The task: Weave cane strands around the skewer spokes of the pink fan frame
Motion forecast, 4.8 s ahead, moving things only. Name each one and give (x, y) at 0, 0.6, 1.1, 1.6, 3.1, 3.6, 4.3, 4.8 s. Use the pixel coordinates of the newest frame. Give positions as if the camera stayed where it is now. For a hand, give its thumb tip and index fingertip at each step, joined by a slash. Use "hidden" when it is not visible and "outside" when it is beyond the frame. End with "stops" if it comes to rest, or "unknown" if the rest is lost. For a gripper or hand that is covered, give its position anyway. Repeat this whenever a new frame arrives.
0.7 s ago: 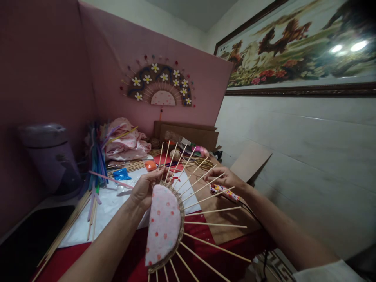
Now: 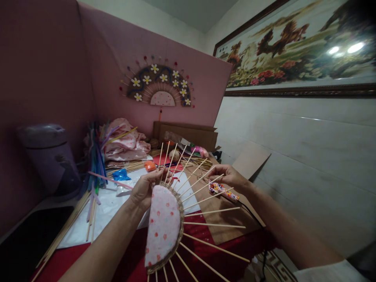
floral-patterned glue gun: (223, 192) (223, 192) (223, 192) (223, 192) (223, 192) (223, 192) (222, 189) (229, 175)
thin brown cane strand: (199, 176) (196, 179) (194, 181) (194, 179) (191, 177) (188, 182) (192, 180) (192, 179)
left hand: (165, 173)/(168, 170) (165, 173)/(168, 170) (165, 173)/(167, 169) (165, 173)/(167, 169) (170, 182)/(178, 174) stops
right hand: (209, 179)/(208, 178) (204, 187)/(204, 187) (201, 191)/(203, 193) (203, 186)/(198, 182) (205, 165)/(204, 169) (196, 182)/(185, 181) (221, 183)/(220, 181) (227, 180)/(227, 181)

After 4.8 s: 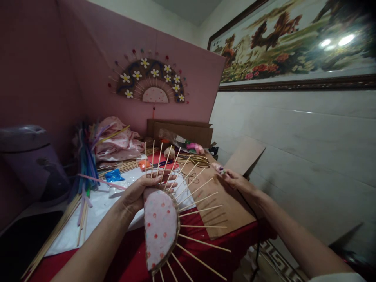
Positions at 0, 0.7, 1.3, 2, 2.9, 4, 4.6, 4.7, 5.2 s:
pink fan frame with skewer spokes: (162, 227) (162, 228) (162, 228) (162, 228) (162, 228) (157, 221) (159, 224) stops
floral-patterned glue gun: (223, 172) (200, 175) (199, 176) (199, 176) (200, 174) (212, 183) (217, 182) stops
thin brown cane strand: (185, 177) (179, 177) hidden hidden hidden (182, 178) (175, 172) stops
left hand: (164, 179)/(171, 173) (166, 181)/(172, 174) (165, 180)/(171, 174) (166, 180)/(171, 174) (165, 181)/(171, 174) (157, 177)/(163, 170) (160, 179)/(168, 173) stops
right hand: (221, 176)/(221, 177) (195, 186)/(204, 195) (192, 187)/(204, 196) (193, 187)/(205, 197) (196, 184)/(202, 194) (212, 175)/(209, 171) (179, 174)/(177, 175) (180, 173)/(178, 175) (180, 174)/(179, 177)

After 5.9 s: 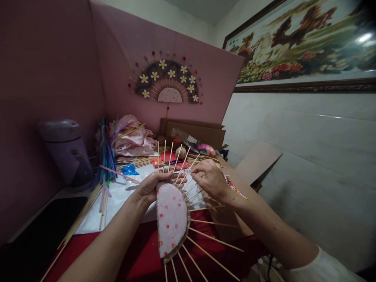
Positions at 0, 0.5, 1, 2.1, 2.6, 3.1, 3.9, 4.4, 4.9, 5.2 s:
pink fan frame with skewer spokes: (173, 219) (172, 219) (173, 219) (172, 219) (172, 219) (173, 219) (170, 216) (162, 208) (161, 210) (162, 211)
thin brown cane strand: (189, 172) (189, 173) (188, 173) (188, 173) (188, 173) (188, 172) (199, 165) (197, 162) (195, 171) (204, 163)
left hand: (175, 174)/(180, 170) (174, 175)/(181, 170) (175, 174)/(180, 169) (175, 175)/(181, 172) (174, 175)/(181, 171) (175, 175)/(179, 170) (171, 173)/(177, 168) (161, 167)/(166, 161) stops
right hand: (194, 173)/(192, 175) (193, 173)/(191, 176) (193, 174)/(190, 176) (193, 174)/(190, 176) (193, 173)/(190, 175) (193, 174)/(190, 175) (205, 160)/(202, 163) (207, 167)/(202, 158) (197, 182)/(195, 178) (211, 162)/(206, 158)

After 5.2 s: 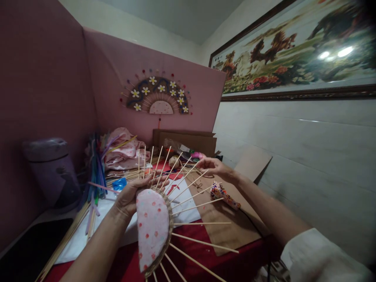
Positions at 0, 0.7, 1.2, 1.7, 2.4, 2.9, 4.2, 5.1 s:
floral-patterned glue gun: (222, 194) (222, 194) hidden hidden hidden hidden hidden (236, 173)
thin brown cane strand: (196, 173) (192, 177) (188, 186) (186, 186) (183, 180) (184, 184) (190, 174) (186, 184)
right hand: (202, 172)/(197, 167) (199, 178)/(197, 178) (195, 189)/(191, 190) (195, 193)/(191, 195) (193, 189)/(188, 185) (193, 191)/(188, 192) (200, 175)/(193, 173) (231, 177)/(234, 181)

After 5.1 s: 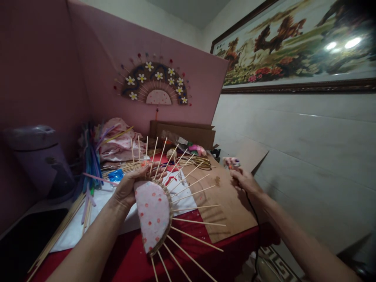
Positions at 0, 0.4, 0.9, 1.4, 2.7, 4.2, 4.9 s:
floral-patterned glue gun: (233, 165) (203, 174) (198, 175) (198, 175) (198, 173) (218, 157) (219, 188)
right hand: (228, 170)/(230, 173) (200, 187)/(208, 195) (193, 185)/(205, 194) (194, 185)/(205, 194) (195, 184)/(207, 194) (213, 165)/(214, 176) (219, 176)/(220, 172)

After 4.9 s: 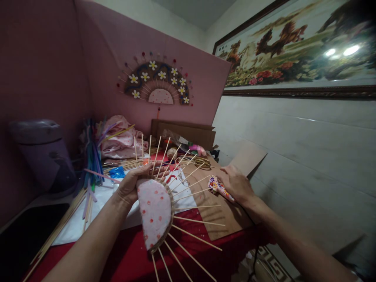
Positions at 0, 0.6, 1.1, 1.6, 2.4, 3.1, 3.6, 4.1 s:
thin brown cane strand: (183, 174) (184, 166) (182, 174) stops
right hand: (219, 175)/(219, 171) (191, 166)/(190, 167) (188, 174)/(188, 177) (188, 178)/(186, 179) (189, 178)/(187, 179) (190, 183)/(189, 185) (195, 186)/(188, 186) (197, 188)/(187, 186)

